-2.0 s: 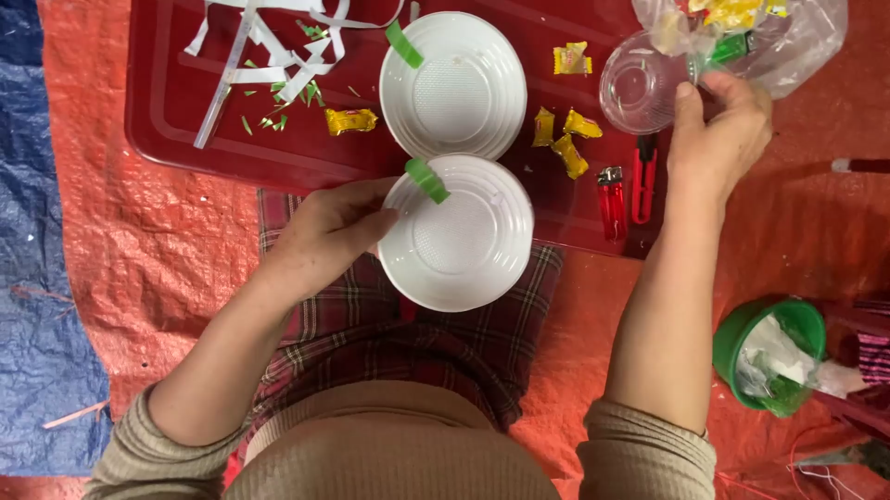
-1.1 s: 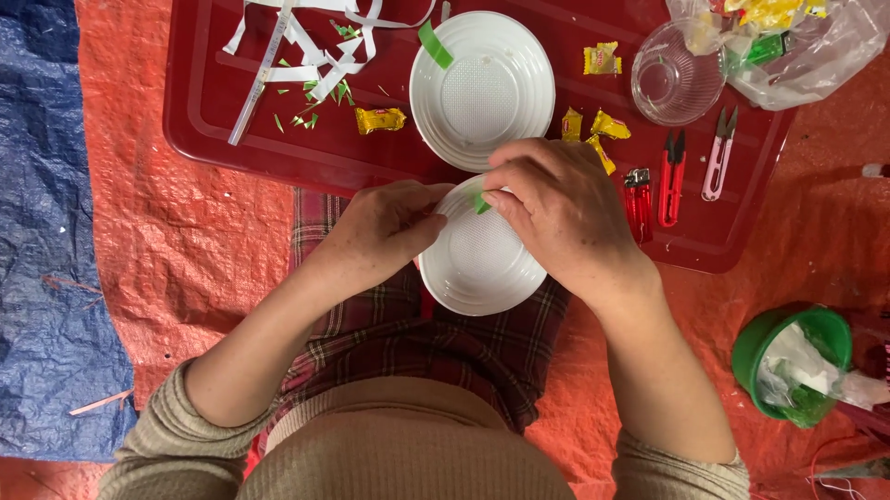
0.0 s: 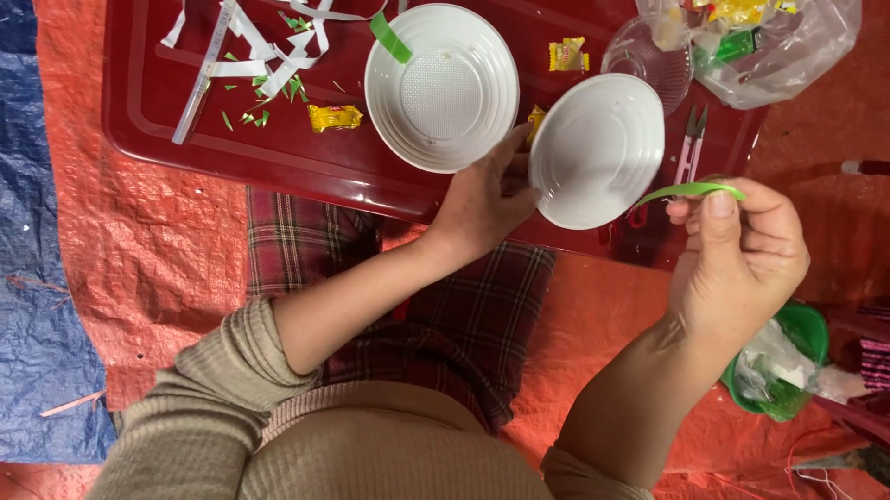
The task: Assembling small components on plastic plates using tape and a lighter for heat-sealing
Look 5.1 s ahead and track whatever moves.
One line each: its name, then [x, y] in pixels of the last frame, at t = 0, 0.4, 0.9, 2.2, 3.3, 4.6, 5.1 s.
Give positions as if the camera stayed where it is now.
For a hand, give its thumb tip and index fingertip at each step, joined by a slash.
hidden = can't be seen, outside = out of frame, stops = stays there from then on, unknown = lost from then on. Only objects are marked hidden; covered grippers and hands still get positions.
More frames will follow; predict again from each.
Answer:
small white plastic plate: [597, 151] [530, 168] [530, 168] [530, 168] [650, 172] [773, 210] [793, 181]
green ribbon strip: [690, 189] [537, 94] [522, 59] [449, 217] [382, 242] [411, 242] [407, 238]
left hand: [535, 195]/[527, 127] [469, 233]/[477, 170] [421, 189]/[431, 161] [417, 233]/[424, 214] [381, 239]/[388, 228] [419, 241]/[430, 232] [414, 240]/[425, 231]
right hand: [717, 196]/[731, 189] [553, 93]/[555, 80] [538, 48]/[546, 19] [459, 208]/[457, 195] [690, 202]/[702, 189] [733, 257]/[748, 254] [733, 218]/[734, 216]

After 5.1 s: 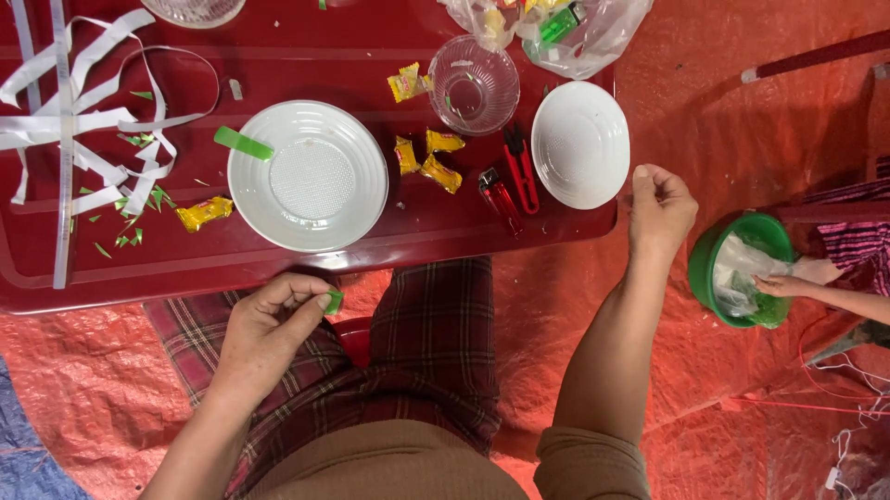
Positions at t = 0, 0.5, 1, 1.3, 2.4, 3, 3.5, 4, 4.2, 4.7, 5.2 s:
green ribbon strip: [332, 300] [407, 124] outside outside [201, 146] [200, 306] [231, 305] [276, 305] [302, 295] [325, 265] [280, 258]
clear plastic cup: [473, 85] [473, 85] [473, 85] [473, 85] [465, 91] [491, 73] [450, 90] stops
red lighter: [499, 201] [499, 201] [499, 201] [499, 201] [499, 201] [499, 201] [499, 201] [488, 204] [486, 196] [475, 234] [452, 240]
clear plastic bag of yellow candies: [549, 22] outside [550, 6] [532, 9] [549, 56] stops
left hand: [330, 303]/[337, 292] [374, 108]/[391, 106] outside outside [193, 135]/[196, 119] [191, 311]/[195, 297] [224, 311]/[225, 296] [268, 306]/[273, 296] [300, 305]/[296, 289] [317, 285]/[319, 270] [272, 272]/[268, 261]
right hand: [643, 172]/[645, 170] [552, 13]/outside [558, 30]/[554, 13] outside [494, 122]/[493, 78] [493, 109]/[487, 104] [498, 116]/[493, 79] [477, 200]/[494, 183] [478, 200]/[495, 179] [509, 226]/[498, 204] [461, 246]/[470, 217]

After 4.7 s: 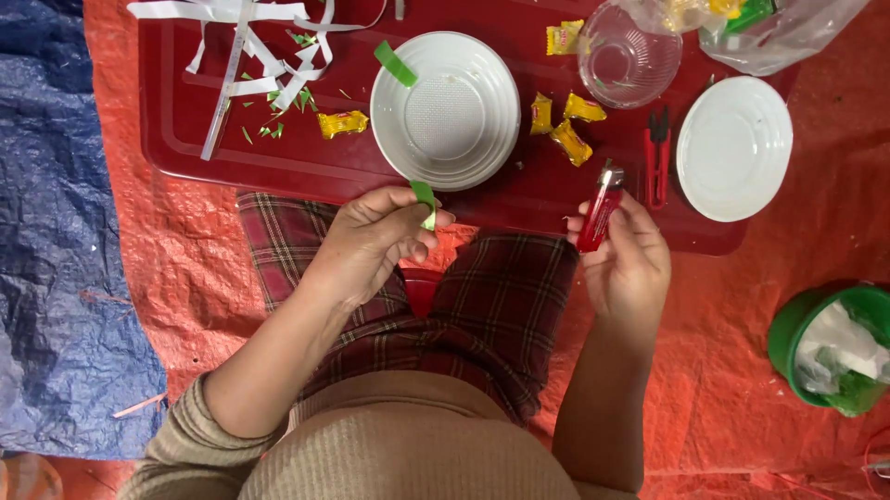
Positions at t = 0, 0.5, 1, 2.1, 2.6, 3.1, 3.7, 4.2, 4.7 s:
green ribbon strip: [424, 201] [385, 181] [348, 196] [274, 138] [284, 144] stops
red lighter: [601, 208] [583, 205] [544, 228] [466, 230] [478, 236] [499, 236] [508, 159] [497, 225] [463, 252]
long translucent glue stick: [232, 58] [232, 58] [232, 58] [232, 58] [219, 36] outside [350, 192] [179, 183] [164, 256]
left hand: [422, 214]/[428, 200] [384, 190]/[383, 178] [351, 203]/[351, 192] [268, 174]/[266, 170] [200, 84]/[190, 73] [177, 46]/[173, 51] [234, 236]/[218, 216] [408, 339]/[394, 286] [313, 247]/[323, 222]
right hand: [619, 216]/[614, 191] [567, 220]/[585, 194] [525, 224]/[529, 235] [460, 238]/[473, 246] [473, 241]/[487, 248] [486, 241]/[497, 248] [508, 180]/[474, 132] [479, 228]/[461, 212] [482, 239]/[461, 197]

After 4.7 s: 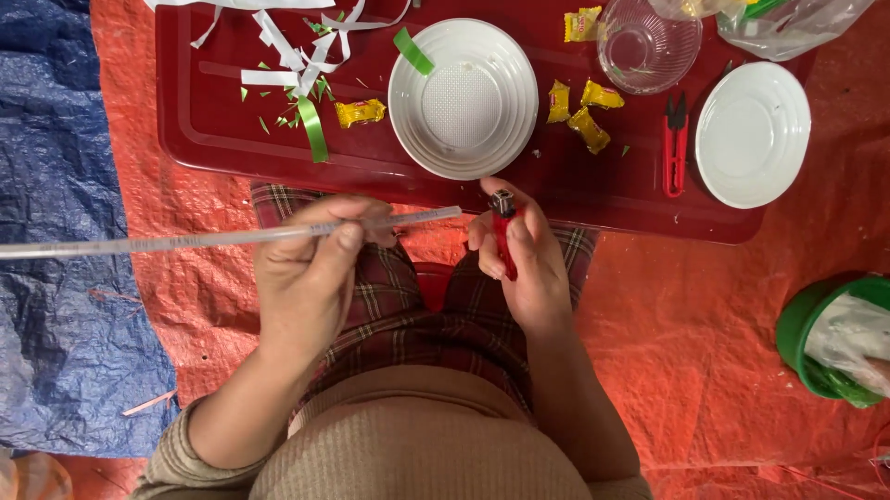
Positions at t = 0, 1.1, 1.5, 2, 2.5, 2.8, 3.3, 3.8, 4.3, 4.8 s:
red lighter: [505, 231] [482, 240] [489, 240] [486, 243] [488, 242] [586, 205] [637, 169] [601, 137] stops
long translucent glue stick: [209, 239] [263, 220] [252, 231] [253, 240] [259, 259] [259, 216] [279, 119] [531, 34] [695, 45] [679, 66]
left hand: [354, 230]/[363, 205] [378, 224]/[384, 206] [390, 234]/[396, 214] [397, 239]/[404, 219] [413, 246]/[420, 229] [392, 191]/[399, 168] [435, 124]/[447, 91] [551, 67]/[551, 67] [471, 142]/[481, 106] [467, 155]/[465, 117]
right hand: [515, 221]/[489, 182] [492, 212]/[466, 249] [494, 225]/[474, 253] [489, 224]/[471, 254] [493, 218]/[474, 253] [598, 209]/[578, 186] [620, 163]/[655, 150] [534, 106]/[557, 57] [537, 77]/[540, 67] [514, 80]/[516, 71]

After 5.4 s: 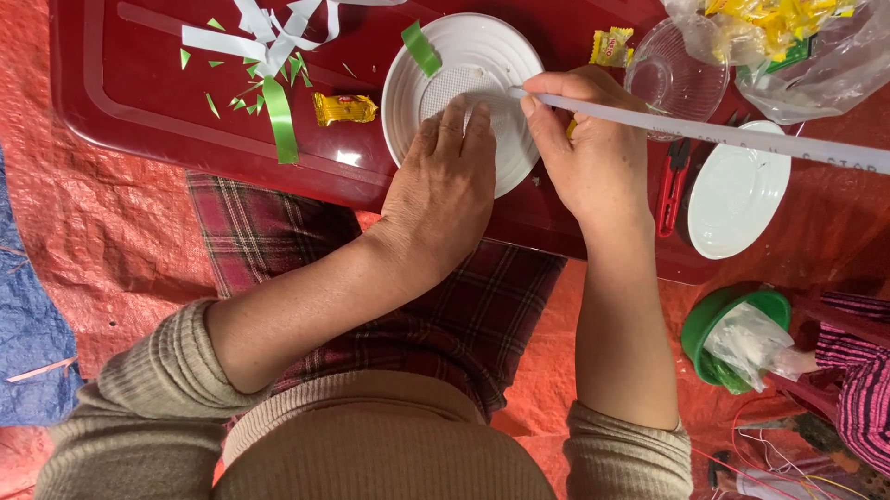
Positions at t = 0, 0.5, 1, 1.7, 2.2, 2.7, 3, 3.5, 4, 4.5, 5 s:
green ribbon strip: [280, 121] [280, 121] [280, 121] [263, 119] [252, 117] [260, 141] [405, 199] [575, 143] [534, 85] stops
long translucent glue stick: [716, 133] [691, 46] [712, 143] [691, 199] [623, 241] [638, 237] [681, 225] [744, 135] [607, 27] [589, 33] [568, 34]
left hand: [470, 176]/[475, 120] [470, 169]/[473, 117] [470, 169]/[476, 114] [288, 142]/[294, 124] [249, 128]/[238, 72] [222, 131]/[224, 122] [397, 189]/[409, 178] [455, 191]/[473, 161] [482, 174]/[495, 140] [479, 153]/[500, 113] [488, 147]/[521, 98]
right hand: [527, 106]/[534, 90] [530, 74]/[553, 97] [538, 117]/[541, 96] [698, 165]/[640, 146] [583, 218]/[537, 197] [584, 222]/[558, 187] [534, 226]/[537, 204] [582, 151]/[582, 153] [544, 93]/[556, 79] [536, 91]/[550, 81] [539, 92]/[549, 85]

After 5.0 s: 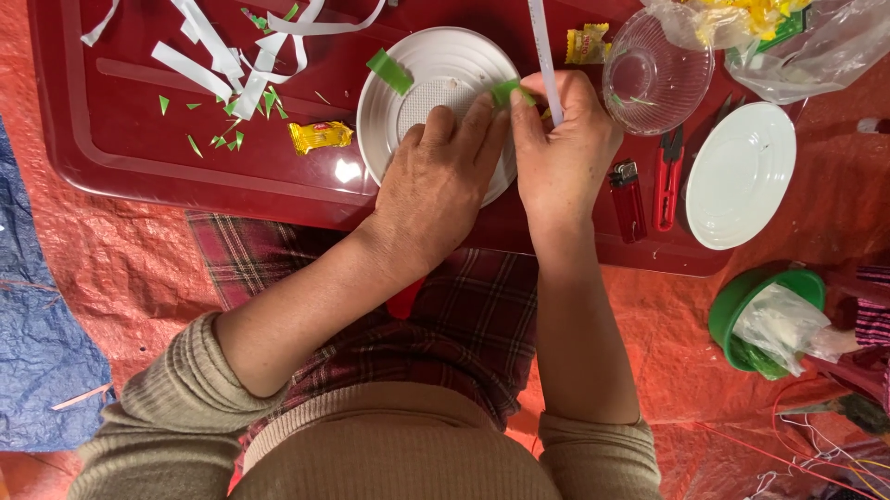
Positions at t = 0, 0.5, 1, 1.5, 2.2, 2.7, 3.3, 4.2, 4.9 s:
green ribbon strip: [509, 92] [523, 85] [528, 86] [509, 80] stops
long translucent glue stick: [541, 35] [555, 37] [649, 57] [754, 204] [663, 294] [721, 310] [705, 182] [688, 183] [688, 155]
left hand: [474, 156]/[501, 104] [470, 139]/[499, 97] [476, 143]/[507, 97] [401, 235]/[418, 210] [412, 225]/[423, 209] [408, 209]/[412, 195] [409, 200]/[408, 186] [413, 202]/[411, 188] [417, 198]/[417, 189]
right hand: [520, 96]/[527, 89] [522, 91]/[546, 72] [586, 92]/[600, 74] [810, 208]/[728, 189] [581, 261]/[572, 261] [579, 240]/[602, 241] [515, 136]/[526, 134] [502, 123]/[511, 123] [502, 135]/[514, 140]

